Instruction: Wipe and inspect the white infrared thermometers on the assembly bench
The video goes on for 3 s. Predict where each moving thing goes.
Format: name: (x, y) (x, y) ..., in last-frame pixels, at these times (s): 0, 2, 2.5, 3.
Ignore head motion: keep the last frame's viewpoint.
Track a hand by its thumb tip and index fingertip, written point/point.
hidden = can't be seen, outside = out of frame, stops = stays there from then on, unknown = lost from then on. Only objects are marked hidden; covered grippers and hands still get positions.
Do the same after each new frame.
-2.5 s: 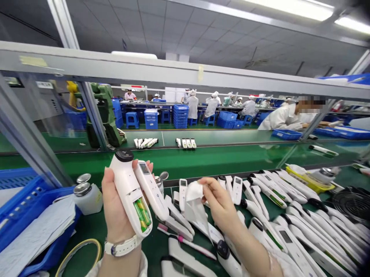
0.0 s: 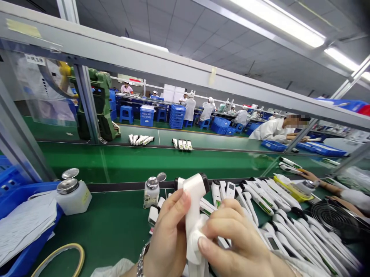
white infrared thermometer: (194, 217) (179, 210) (157, 201) (138, 199)
white infrared thermometer: (205, 265) (188, 219) (173, 205) (156, 198)
left hand: (189, 191)/(200, 192) (171, 175)/(187, 180) (146, 165)/(173, 168) (128, 159)/(152, 159)

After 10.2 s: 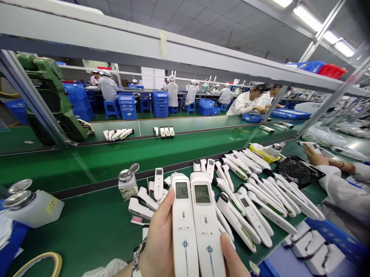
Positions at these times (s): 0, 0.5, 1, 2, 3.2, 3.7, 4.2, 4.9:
white infrared thermometer: (183, 227) (179, 223) (181, 223) (180, 217) (181, 216) (178, 214) stops
white infrared thermometer: (206, 227) (200, 223) (203, 230) (200, 221) (200, 221) (196, 223) stops
left hand: (176, 188)/(210, 202) (189, 196)/(184, 191) (191, 195)/(185, 193) (195, 197)/(187, 191) (197, 196)/(188, 191) (193, 192)/(187, 189) (192, 194)/(184, 189) (190, 191)/(183, 188)

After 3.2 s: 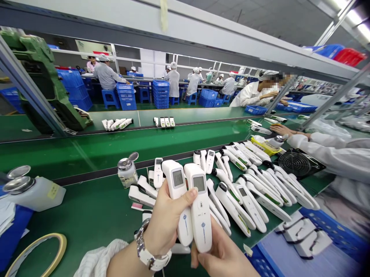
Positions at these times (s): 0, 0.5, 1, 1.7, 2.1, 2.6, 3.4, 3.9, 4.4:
white infrared thermometer: (180, 203) (177, 201) (177, 200) (176, 200) (178, 199) (179, 201) (181, 204) (188, 199) (186, 200)
white infrared thermometer: (199, 208) (195, 210) (196, 207) (194, 207) (198, 196) (199, 198) (200, 199) (201, 200) (198, 201)
left hand: (197, 185)/(188, 179) (193, 181)/(186, 178) (191, 182)/(184, 178) (190, 179)/(183, 177) (175, 168)/(193, 176) (175, 168)/(194, 171) (172, 169)/(201, 176) (189, 182)/(186, 166) (183, 181)/(194, 174)
right hand: (197, 260)/(183, 213) (197, 263)/(183, 215) (188, 242)/(183, 213) (191, 261)/(182, 221) (207, 235)/(194, 198) (210, 244)/(194, 201) (215, 212)/(198, 199) (205, 227)/(203, 203) (200, 233)/(200, 207)

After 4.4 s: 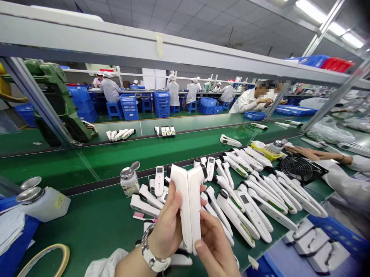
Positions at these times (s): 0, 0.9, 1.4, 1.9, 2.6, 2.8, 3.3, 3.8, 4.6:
white infrared thermometer: (183, 206) (108, 191) (174, 215) (179, 221) (185, 223) (181, 234) (188, 222) (186, 225) (185, 222)
white infrared thermometer: (195, 208) (123, 190) (184, 222) (191, 229) (196, 230) (192, 239) (199, 226) (196, 237) (196, 236)
white wiping cloth: hidden (178, 216) (186, 180) (193, 179) (198, 180) (193, 201) (214, 163) (203, 200) (203, 195)
left hand: (180, 188)/(191, 181) (98, 167)/(131, 158) (173, 184)/(186, 186) (180, 189)/(199, 197) (186, 190)/(207, 203) (188, 193)/(207, 210) (187, 192)/(206, 201) (184, 193)/(204, 208) (183, 194)/(205, 203)
right hand: (198, 240)/(198, 214) (189, 207)/(183, 208) (189, 187)/(184, 183) (199, 194)/(188, 191) (212, 188)/(199, 184) (213, 189)/(205, 184) (224, 181)/(213, 174) (211, 200)/(199, 202) (215, 206)/(201, 192)

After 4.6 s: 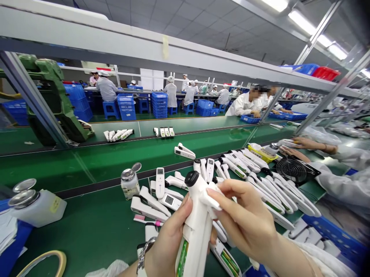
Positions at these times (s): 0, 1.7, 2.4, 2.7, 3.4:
white infrared thermometer: (192, 225) (178, 217) (11, 193) (20, 191) outside
white infrared thermometer: (204, 239) (189, 224) (47, 187) (52, 184) outside
white wiping cloth: (212, 197) (186, 181) hidden hidden (110, 214)
pair of white thermometers: (184, 152) (184, 152) (149, 156) (142, 156) (147, 186)
left hand: (189, 196)/(212, 205) (179, 183)/(200, 201) (17, 170)/(51, 157) (25, 170)/(50, 156) outside
right hand: (223, 208)/(211, 194) (194, 183)/(185, 181) (153, 157)/(154, 154) (147, 160)/(148, 157) (105, 241)/(104, 227)

